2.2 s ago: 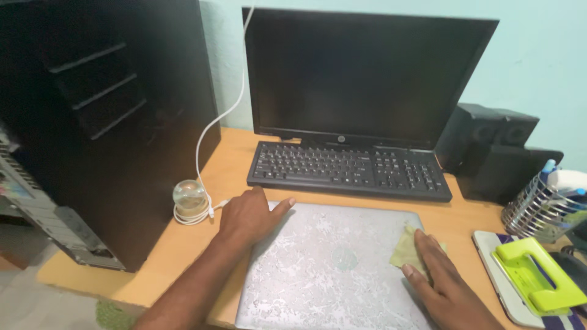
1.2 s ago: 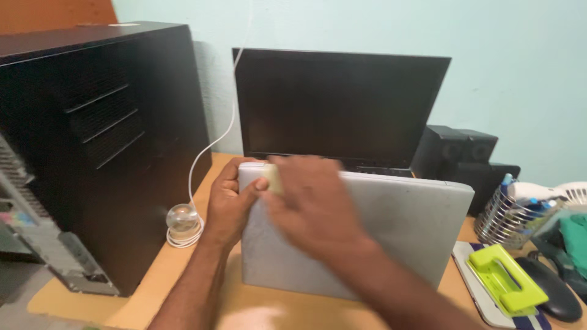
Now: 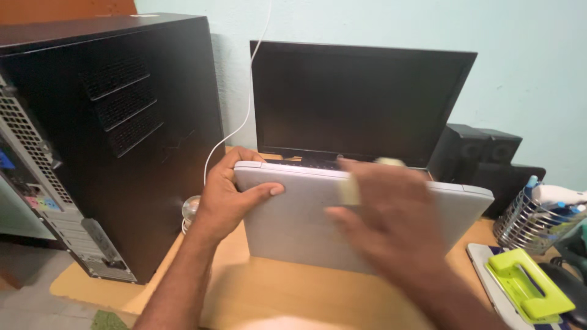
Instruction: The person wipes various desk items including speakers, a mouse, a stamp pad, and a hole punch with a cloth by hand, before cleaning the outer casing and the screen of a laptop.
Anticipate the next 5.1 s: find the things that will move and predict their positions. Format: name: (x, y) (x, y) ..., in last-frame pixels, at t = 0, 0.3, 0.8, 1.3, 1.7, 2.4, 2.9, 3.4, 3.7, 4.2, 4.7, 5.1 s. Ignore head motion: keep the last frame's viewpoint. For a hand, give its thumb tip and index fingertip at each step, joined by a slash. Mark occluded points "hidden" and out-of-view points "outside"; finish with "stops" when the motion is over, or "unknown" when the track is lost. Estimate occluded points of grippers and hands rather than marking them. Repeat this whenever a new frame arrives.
silver HP laptop: (349, 220) (351, 216) (334, 216) (351, 215) (343, 216) (345, 217) (346, 219) (344, 228) (333, 322) (347, 306) (349, 287) (355, 262)
yellow-green cleaning cloth: (367, 180) (345, 171) (406, 174) (485, 209) (475, 177) (449, 256) (451, 263) (458, 276) (437, 300) (382, 317) (400, 260) (399, 236)
left hand: (280, 188)/(266, 166) (277, 195)/(271, 165) (280, 192)/(255, 133) (373, 198)/(330, 171) (369, 199)/(323, 175) (366, 204)/(322, 178) (368, 204)/(324, 177) (345, 235)/(320, 203) outside/(313, 309) outside/(328, 319) outside/(339, 305) outside/(343, 275)
right hand: (335, 215)/(350, 164) (305, 205)/(324, 157) (372, 195)/(386, 162) (426, 232)/(481, 197) (474, 203)/(471, 179) (459, 242)/(448, 236) (438, 253)/(430, 246) (427, 277)/(423, 270) (459, 311)/(429, 296) outside (392, 288)/(388, 248) (385, 257)/(384, 222)

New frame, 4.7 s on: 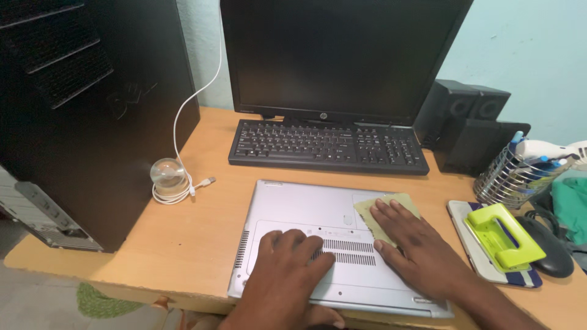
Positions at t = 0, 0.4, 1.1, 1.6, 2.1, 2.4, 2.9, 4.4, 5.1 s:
silver HP laptop: (335, 246) (340, 221) (334, 219) stops
yellow-green cleaning cloth: (387, 216) (386, 193) (276, 210) (275, 165) (258, 209) (299, 198) (255, 237) (382, 182) (371, 251)
left hand: (339, 329)/(326, 263) (336, 288)/(330, 234) (222, 131)/(253, 140) (210, 128)/(249, 140) (232, 127)/(259, 145) (309, 223)/(303, 195) (267, 256)/(264, 216) (432, 231)/(410, 183) (390, 289)/(409, 263)
right hand: (379, 244)/(374, 205) (371, 215)/(371, 180) (282, 238)/(272, 199) (262, 207)/(257, 172) (273, 241)/(251, 203) (335, 189)/(323, 182) (355, 184)/(350, 178) (431, 121)/(417, 120) (373, 159)/(365, 159)

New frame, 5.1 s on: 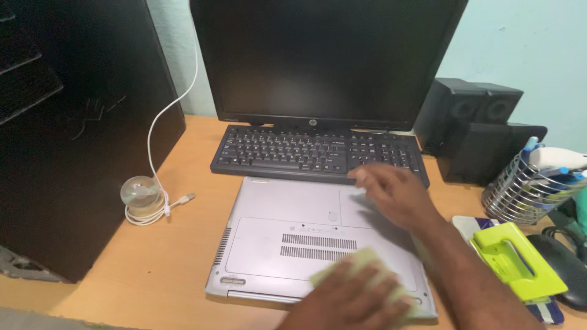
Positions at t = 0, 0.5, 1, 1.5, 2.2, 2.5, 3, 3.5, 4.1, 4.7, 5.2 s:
yellow-green cleaning cloth: (360, 280) (308, 243) (227, 244) (340, 251) (324, 236) (307, 231) (289, 240) (303, 235) (275, 202) (237, 202) (251, 273)
left hand: (381, 325)/(402, 296) (349, 297)/(345, 243) (279, 290)/(252, 234) (367, 314)/(389, 267) (255, 192)/(257, 174) (270, 213)/(274, 190) (279, 222)/(278, 218) (274, 221)/(267, 218) (230, 160)/(236, 158) (203, 150)/(234, 162) (252, 185)/(248, 180)
right hand: (362, 174)/(356, 173) (340, 192)/(342, 191) (341, 192)/(344, 192) (352, 189)/(342, 192) (323, 282)/(308, 239) (324, 235)/(322, 226) (318, 213)/(311, 190) (340, 241)/(330, 234) (263, 265)/(259, 216) (225, 254)/(221, 215) (283, 326)/(255, 299)

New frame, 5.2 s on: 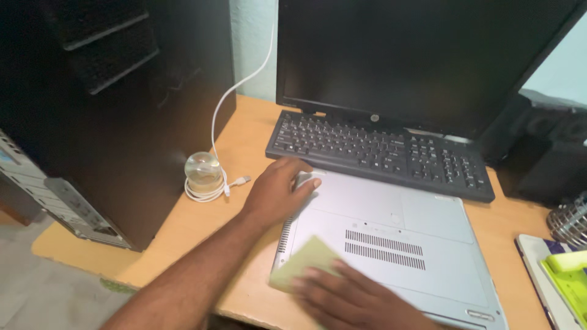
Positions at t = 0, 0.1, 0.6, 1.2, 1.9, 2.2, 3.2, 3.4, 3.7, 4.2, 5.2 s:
silver HP laptop: (382, 246) (382, 246) (382, 246) (382, 246) (382, 246) (384, 250) (462, 166) (435, 175) (380, 222) (367, 238) (365, 244)
yellow-green cleaning cloth: (307, 267) (366, 283) (301, 265) (364, 258) (464, 267) (468, 272) outside outside (501, 160) (478, 168) (449, 262)
left hand: (315, 177)/(307, 170) (318, 184)/(310, 171) (316, 183)/(310, 170) (312, 173)/(313, 165) (293, 208)/(288, 196) (307, 231)/(297, 198) (333, 151)/(330, 124) (326, 122)/(323, 113) (302, 149)/(302, 149) (302, 170)/(289, 155) (311, 210)/(292, 187)
right hand: (337, 324)/(312, 294) (378, 329)/(354, 306) (335, 322)/(298, 282) (373, 316)/(357, 259) (468, 295)/(463, 254) (465, 298)/(467, 250) outside outside (475, 155)/(466, 155) (493, 154)/(488, 153) (428, 315)/(431, 258)

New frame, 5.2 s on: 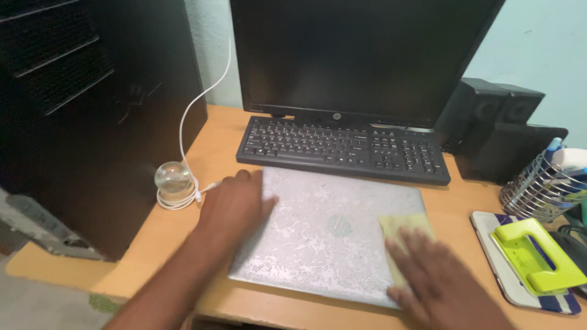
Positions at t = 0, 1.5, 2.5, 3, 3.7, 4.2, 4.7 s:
silver HP laptop: (332, 236) (343, 185) (337, 179) stops
yellow-green cleaning cloth: (406, 243) (398, 254) (322, 203) (299, 170) (302, 193) (270, 186) (276, 196)
left hand: (277, 208)/(260, 190) (351, 71)/(339, 67) (262, 123)/(266, 140) (263, 121)/(262, 142) (262, 122)/(261, 144) (261, 123)/(266, 140) (262, 122)/(269, 141)
right hand: (392, 294)/(390, 241) (401, 290)/(394, 248) (306, 257)/(302, 214) (287, 218)/(279, 185) (295, 218)/(300, 183) (256, 215)/(264, 179) (264, 232)/(265, 195)

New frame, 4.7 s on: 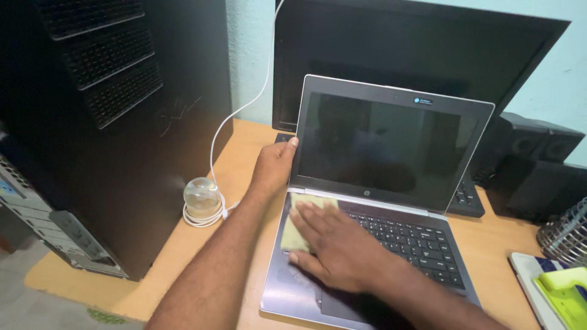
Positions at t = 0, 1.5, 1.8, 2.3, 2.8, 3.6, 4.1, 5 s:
yellow-green cleaning cloth: (308, 220) (462, 303) (424, 226) (359, 227) (401, 228) (381, 214) (380, 219) (324, 219)
left hand: (295, 140)/(299, 159) (297, 140)/(296, 152) (296, 144)/(297, 156) (299, 144)/(299, 146) (405, 252)/(389, 241) (405, 265)/(369, 204) (404, 258)/(374, 207) (354, 299)/(342, 231)
right hand: (295, 258)/(295, 216) outside/(439, 285) (404, 250)/(416, 224) (351, 264)/(346, 229) (411, 240)/(401, 228) (415, 226)/(411, 211) (416, 224)/(408, 213) (410, 223)/(402, 213)

